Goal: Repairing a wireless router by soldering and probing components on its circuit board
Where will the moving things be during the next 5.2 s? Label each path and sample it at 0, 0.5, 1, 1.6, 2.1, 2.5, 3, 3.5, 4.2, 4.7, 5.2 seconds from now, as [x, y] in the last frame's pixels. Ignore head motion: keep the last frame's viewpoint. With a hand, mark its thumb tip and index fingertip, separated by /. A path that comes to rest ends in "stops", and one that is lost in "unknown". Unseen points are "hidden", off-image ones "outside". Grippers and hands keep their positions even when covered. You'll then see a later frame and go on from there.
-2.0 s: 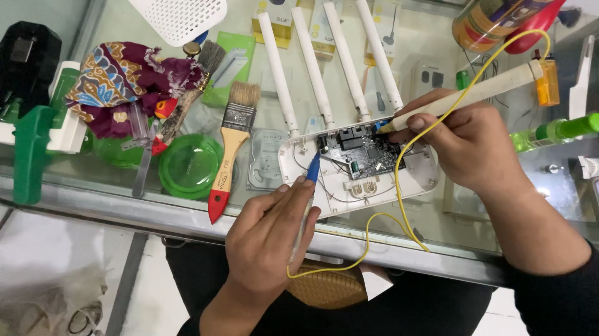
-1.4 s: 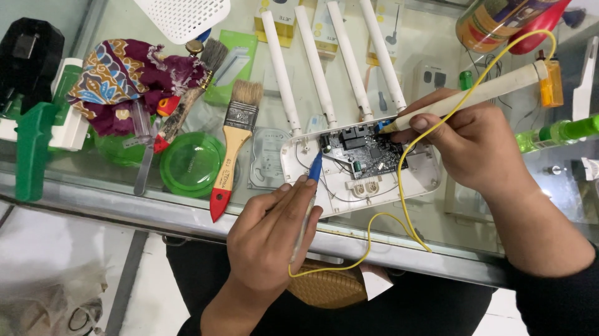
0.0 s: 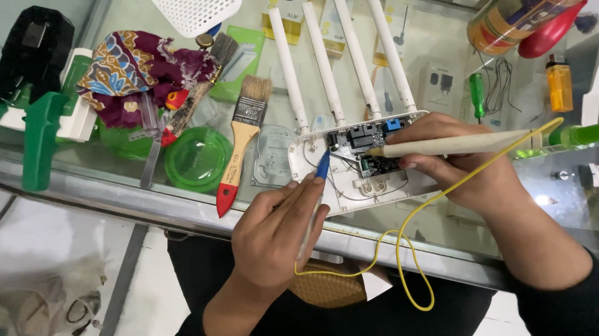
long white test probe with yellow wire: [457, 145] [454, 146] [453, 146] [452, 143] [452, 142] [452, 142] [455, 144] [453, 143] [486, 123] [481, 128] [476, 127]
right hand: [405, 161]/[393, 146] [403, 163]/[391, 146] [402, 163]/[391, 146] [404, 158]/[393, 145] [401, 159]/[393, 143] [401, 159]/[392, 145] [405, 162]/[394, 146] [403, 161]/[391, 144] [438, 138]/[423, 127] [431, 148]/[416, 132] [431, 145]/[416, 132]

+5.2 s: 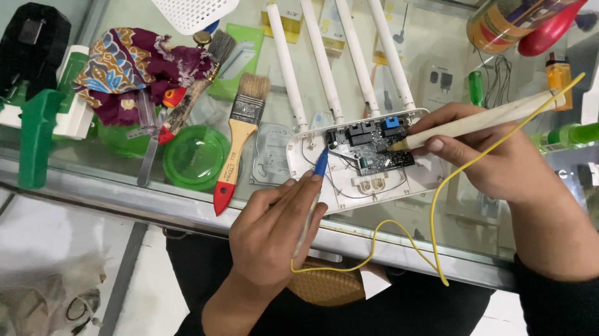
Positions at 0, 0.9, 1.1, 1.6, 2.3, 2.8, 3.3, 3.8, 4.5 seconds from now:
long white test probe with yellow wire: [475, 122] [506, 144] [502, 142] [501, 145] [500, 145] [498, 146] [496, 148] [497, 147] [507, 127]
right hand: [430, 141]/[415, 128] [459, 166]/[431, 147] [455, 164]/[427, 147] [455, 167]/[428, 148] [453, 167]/[428, 149] [455, 166]/[428, 149] [453, 168]/[427, 147] [452, 168]/[427, 150] [461, 149]/[436, 142]

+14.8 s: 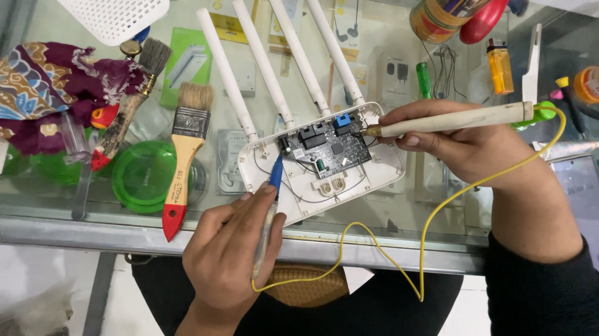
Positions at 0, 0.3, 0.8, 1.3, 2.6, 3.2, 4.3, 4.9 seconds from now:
long white test probe with yellow wire: [449, 121] [451, 121] [441, 144] [431, 144] [426, 141] [433, 140] [418, 173] [411, 170]
right hand: [406, 141]/[387, 122] [405, 141]/[386, 122] [388, 156]/[373, 132] [382, 160]/[363, 134] [382, 155]/[361, 135] [384, 152]/[365, 131] [378, 175]/[355, 144] [368, 170]/[351, 143]

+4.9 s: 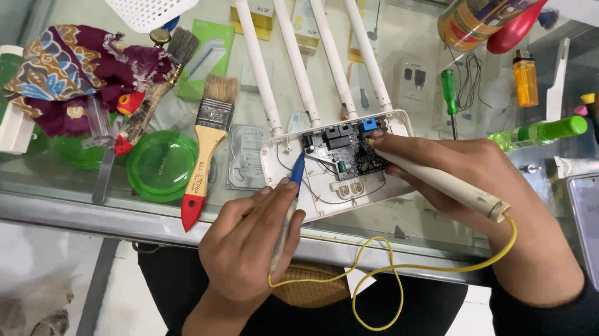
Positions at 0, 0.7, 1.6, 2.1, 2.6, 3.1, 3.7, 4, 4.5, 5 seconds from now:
blue-tipped test probe: [289, 211] [288, 211] [289, 211] [289, 216] [287, 231] [288, 232] [290, 236] [291, 240] [303, 245] [294, 232]
long white test probe with yellow wire: [438, 176] [438, 180] [429, 182] [434, 185] [432, 184] [451, 166] [470, 144] [456, 149] [461, 110] [468, 99]
open white router with four antennas: [341, 166] [341, 166] [341, 166] [341, 166] [341, 166] [341, 166] [341, 166] [343, 165] [361, 145] [360, 137]
left hand: [299, 211]/[292, 190] [299, 211]/[292, 190] [301, 211]/[292, 188] [300, 215]/[292, 192] [299, 220]/[296, 200] [302, 226]/[299, 203] [307, 231]/[304, 208] [309, 239]/[307, 210] [325, 248]/[312, 221] [310, 245]/[301, 196]
right hand: [393, 174]/[377, 145] [392, 177]/[376, 145] [391, 178]/[371, 148] [396, 184]/[373, 151] [398, 185]/[377, 158] [402, 170]/[389, 141] [417, 147]/[405, 123] [405, 138]/[391, 113] [417, 107]/[410, 93] [424, 95]/[410, 85]

